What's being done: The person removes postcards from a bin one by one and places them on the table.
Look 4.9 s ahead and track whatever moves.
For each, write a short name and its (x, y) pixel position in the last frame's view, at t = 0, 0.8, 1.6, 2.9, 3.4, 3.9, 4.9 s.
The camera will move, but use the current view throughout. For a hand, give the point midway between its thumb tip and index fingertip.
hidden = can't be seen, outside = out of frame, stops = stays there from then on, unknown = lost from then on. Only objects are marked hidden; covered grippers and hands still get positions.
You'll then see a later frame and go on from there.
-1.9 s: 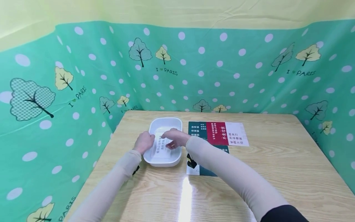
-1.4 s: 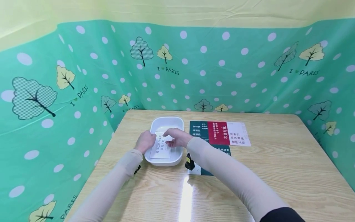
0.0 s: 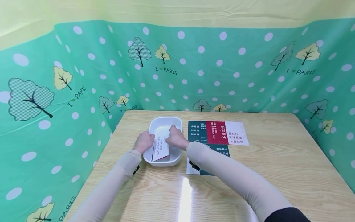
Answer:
white postcard with grey-blue text: (160, 144) (164, 144) (168, 142) (183, 141) (193, 142) (196, 146) (215, 153)
right hand: (167, 135) (166, 137) (173, 135) (190, 135) (199, 138) (204, 141) (223, 150)

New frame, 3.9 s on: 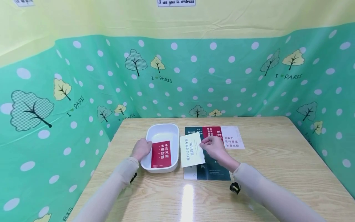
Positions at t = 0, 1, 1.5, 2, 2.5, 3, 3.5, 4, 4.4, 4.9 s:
white postcard with grey-blue text: (192, 150) (213, 158) (217, 158) (224, 161) (227, 162) stops
right hand: (199, 145) (219, 153) (225, 155) (232, 157) (235, 160) stops

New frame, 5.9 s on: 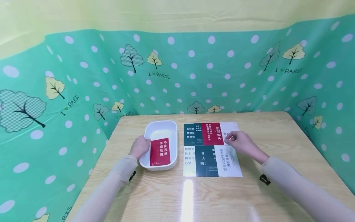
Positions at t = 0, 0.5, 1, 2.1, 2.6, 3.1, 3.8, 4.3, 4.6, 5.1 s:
red postcard with white text: (160, 152) (160, 152) (160, 152) (156, 149) (155, 149) (157, 147) (162, 143) (170, 142) (176, 139) (184, 142)
right hand: (224, 142) (194, 128) (169, 130) (159, 144) (159, 145) (162, 143) (168, 138) (177, 138) (183, 136) (191, 139)

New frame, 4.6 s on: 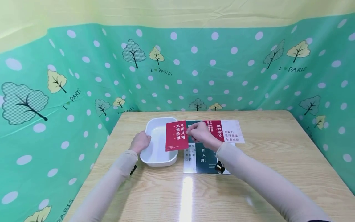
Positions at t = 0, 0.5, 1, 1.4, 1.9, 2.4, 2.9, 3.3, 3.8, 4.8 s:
red postcard with white text: (177, 136) (185, 139) (195, 142) (206, 142) (215, 145) (225, 150) (235, 155) (239, 157) stops
right hand: (184, 133) (193, 136) (204, 138) (214, 140) (224, 143) (234, 149) (245, 154) (249, 156) stops

